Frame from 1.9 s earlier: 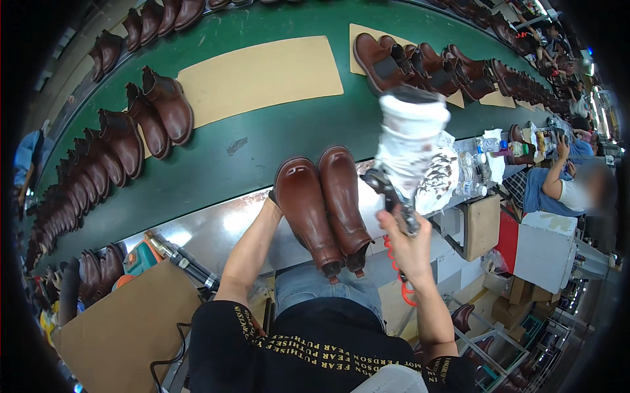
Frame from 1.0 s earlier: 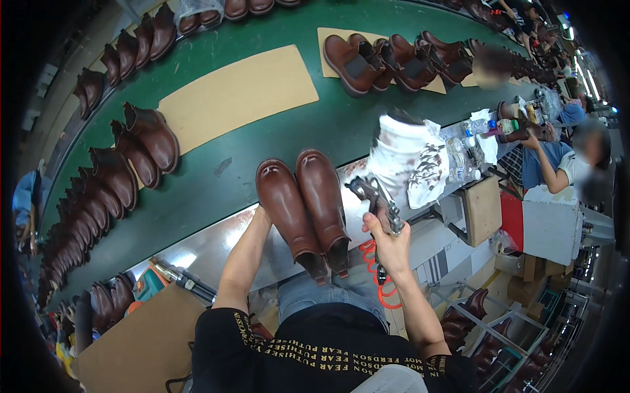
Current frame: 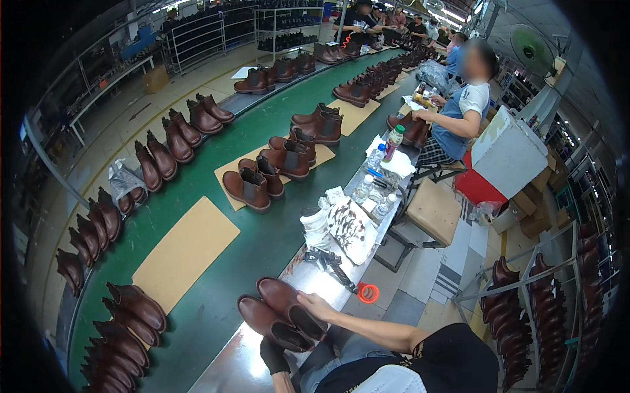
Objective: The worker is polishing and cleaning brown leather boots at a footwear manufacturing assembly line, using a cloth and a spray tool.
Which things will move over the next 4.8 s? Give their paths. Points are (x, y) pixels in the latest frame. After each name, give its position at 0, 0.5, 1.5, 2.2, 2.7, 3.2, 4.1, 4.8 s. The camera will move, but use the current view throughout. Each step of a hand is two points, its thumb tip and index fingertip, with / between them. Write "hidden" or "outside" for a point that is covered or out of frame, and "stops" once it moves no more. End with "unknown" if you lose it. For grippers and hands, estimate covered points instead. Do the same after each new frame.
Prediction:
pair of brown leather boots: (281, 314) (277, 325) (258, 318) (262, 316) (272, 331) (263, 326) (270, 322) (248, 311)
spray gun with wrapped cup: (319, 248) (323, 250) (331, 276) (287, 278) (332, 243) (334, 243) (331, 245) (279, 276)
left hand: (266, 340)/(271, 334) (278, 342)/(270, 330) (260, 331)/(248, 308) (292, 295)/(242, 291) (269, 350)/(257, 337) (225, 325)/(241, 316) (261, 341)/(265, 332) (244, 329)/(245, 325)
right hand: (299, 297)/(297, 293) (329, 285)/(337, 268) (358, 317)/(345, 302) (318, 323)/(304, 302) (332, 265)/(344, 245) (272, 335)/(273, 331) (335, 266)/(342, 267) (304, 322)/(295, 305)

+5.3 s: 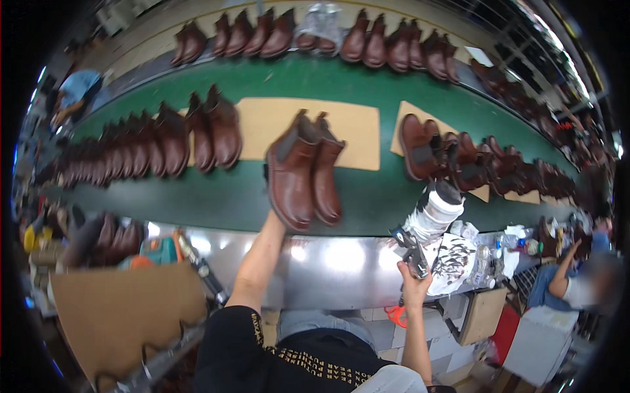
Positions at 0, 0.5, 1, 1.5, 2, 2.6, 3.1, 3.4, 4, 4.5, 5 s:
pair of brown leather boots: (304, 172) (266, 136) stops
spray gun with wrapped cup: (421, 231) (435, 254) (434, 254) (434, 254) (434, 254) (434, 254) (421, 247) (458, 256) (424, 252) stops
brown leather boot: (417, 147) (417, 147) (411, 154) (327, 266) stops
brown leather boot: (437, 145) (437, 145) (430, 150) (352, 261) stops
stained white cloth: (452, 262) (452, 262) (452, 262) (452, 262) (480, 270) (439, 312) (399, 274) (422, 250) (405, 253) stops
clean white cloth: hidden hidden hidden hidden (447, 274) (447, 274) (447, 274) (447, 274) (447, 274) (444, 274) (456, 285)
left hand: (285, 171)/(285, 168) (241, 129)/(245, 127) (256, 213)/(259, 208) (282, 250)/(292, 241) (302, 263)/(306, 247) (404, 287)/(405, 277) (390, 284)/(385, 264) (408, 253)/(413, 237) (386, 262)/(384, 264) (349, 331)/(346, 328) (332, 341)/(331, 337)
right hand: (400, 264)/(406, 263) (422, 280)/(436, 283) (424, 177)/(430, 177) (415, 291)/(425, 283) (490, 283)/(493, 277) (457, 294)/(452, 288) (402, 272)/(408, 263) (439, 280)/(439, 278) (409, 279)/(408, 275) (447, 274)/(455, 272) (467, 283)/(466, 274)

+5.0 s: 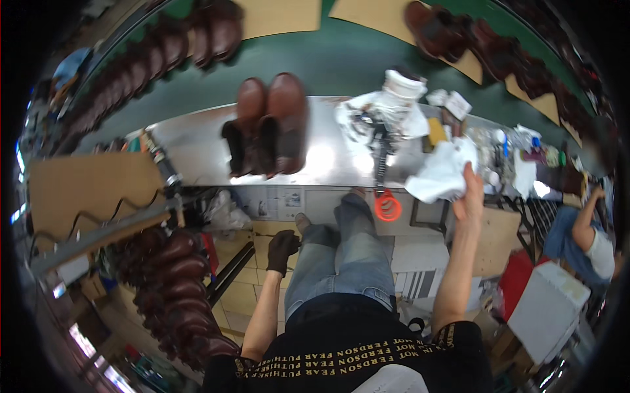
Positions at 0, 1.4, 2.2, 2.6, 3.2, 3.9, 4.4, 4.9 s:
brown leather boot: (245, 123) (253, 111) (226, 102) (229, 132) (242, 133) (233, 130) (221, 127) (242, 129)
clean white cloth: (443, 171) (486, 202) (461, 159) (466, 131) (239, 151) (230, 149) (233, 147) (235, 146)
left hand: (288, 236)/(291, 233) (226, 110)/(259, 108) (249, 134)/(244, 126) (252, 156)/(233, 142) (268, 172)/(266, 157) (252, 172)/(252, 155) (232, 168)/(237, 151) (250, 172)/(261, 158)
right hand: (458, 167)/(457, 158) (505, 183)/(505, 177) (483, 148)/(492, 143) (463, 99)/(460, 85) (223, 130)/(231, 123) (218, 129)/(229, 121) (228, 126)/(236, 116) (232, 126)/(239, 120)

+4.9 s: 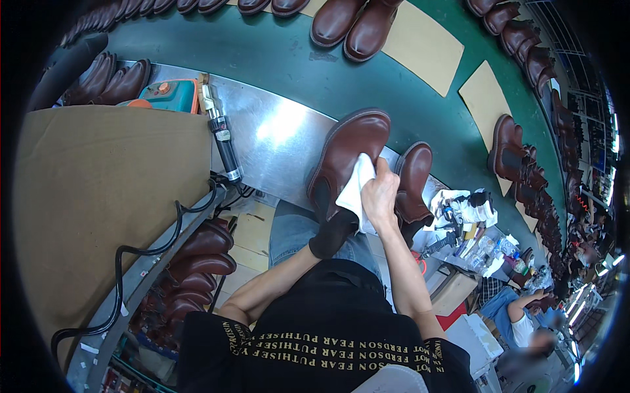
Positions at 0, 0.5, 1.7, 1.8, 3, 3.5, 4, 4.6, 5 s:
brown leather boot: (345, 157) (343, 156) (355, 141) (361, 146) (392, 158) (396, 182) (352, 168) (382, 182) (385, 178)
brown leather boot: (413, 185) (413, 185) (413, 185) (413, 185) (413, 185) (413, 185) (413, 200) (421, 204) (418, 198)
clean white cloth: (357, 193) (359, 193) (362, 213) (370, 208) (490, 251) stops
left hand: (350, 216)/(356, 200) (347, 218)/(356, 206) (349, 204)/(354, 191) (351, 208)/(358, 194) (368, 193)/(367, 178) (389, 213)/(386, 197) (370, 156)/(364, 111) (393, 141)/(400, 131) (399, 150)/(412, 151)
right hand: (363, 169)/(368, 164) (367, 170)/(368, 161) (378, 173)/(381, 168) (380, 172)/(385, 167) (501, 259)/(514, 246) (423, 190)/(438, 183) (410, 178)/(421, 165) (414, 187)/(448, 185) (435, 238)/(451, 241)

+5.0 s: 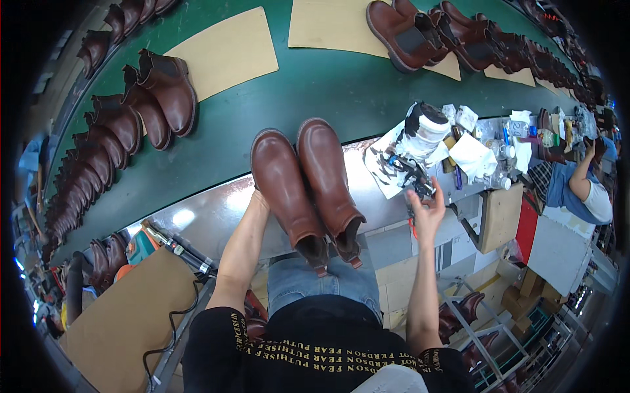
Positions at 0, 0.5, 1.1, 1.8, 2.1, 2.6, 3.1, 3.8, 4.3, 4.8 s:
spray gun with wrapped cup: (415, 155) (427, 157) (365, 183) (387, 173) (386, 150) (411, 154) (427, 175) (428, 155) (391, 187) (418, 171)
brown leather boot: (285, 195) (290, 196) (301, 196) (298, 195) (298, 199) (301, 198) (295, 195) (308, 203) (308, 202) (294, 200)
brown leather boot: (329, 185) (331, 182) (336, 180) (338, 183) (338, 188) (339, 187) (334, 185) (343, 192) (343, 191) (332, 190)
left hand: (279, 160)/(294, 146) (276, 156)/(286, 144) (290, 156)/(297, 147) (286, 157)/(296, 149) (285, 156)/(295, 148) (286, 156)/(295, 148) (287, 152)/(296, 146) (294, 164)/(302, 157) (297, 161)/(307, 155) (281, 159)/(289, 152)
right hand: (407, 194)/(432, 180) (402, 202)/(409, 189) (353, 257)/(359, 233) (355, 240)/(368, 212) (367, 215)/(376, 200) (382, 215)/(392, 219) (393, 229)/(402, 239) (410, 181)/(408, 186) (366, 246)/(374, 230) (396, 212)/(398, 216)

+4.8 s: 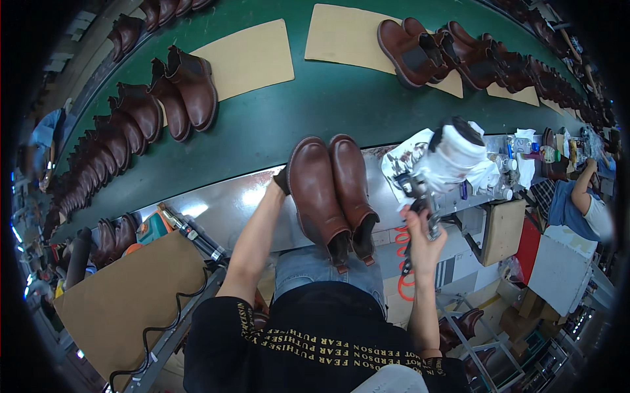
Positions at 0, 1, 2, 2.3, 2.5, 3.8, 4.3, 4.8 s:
spray gun with wrapped cup: (435, 177) (439, 165) (470, 198) (410, 191) (456, 204) (459, 180) (422, 180) (422, 180)
brown leather boot: (316, 198) (307, 199) (310, 180) (310, 170) (305, 180) (299, 180) (291, 176) (282, 208)
brown leather boot: (352, 193) (345, 195) (355, 177) (351, 166) (350, 177) (343, 178) (323, 209) (326, 191)
left hand: (308, 158)/(317, 153) (293, 214)/(318, 198) (325, 214)/(327, 161) (299, 186)/(327, 158) (326, 213)/(324, 161) (291, 217)/(316, 169) (291, 204)/(297, 184) (288, 170)/(309, 141)
right hand: (412, 214)/(413, 219) (378, 212)/(374, 206) (430, 255)/(438, 234) (394, 250)/(399, 223) (419, 261)/(426, 239) (419, 213)/(423, 202) (369, 219)/(378, 198) (321, 169)/(338, 176)

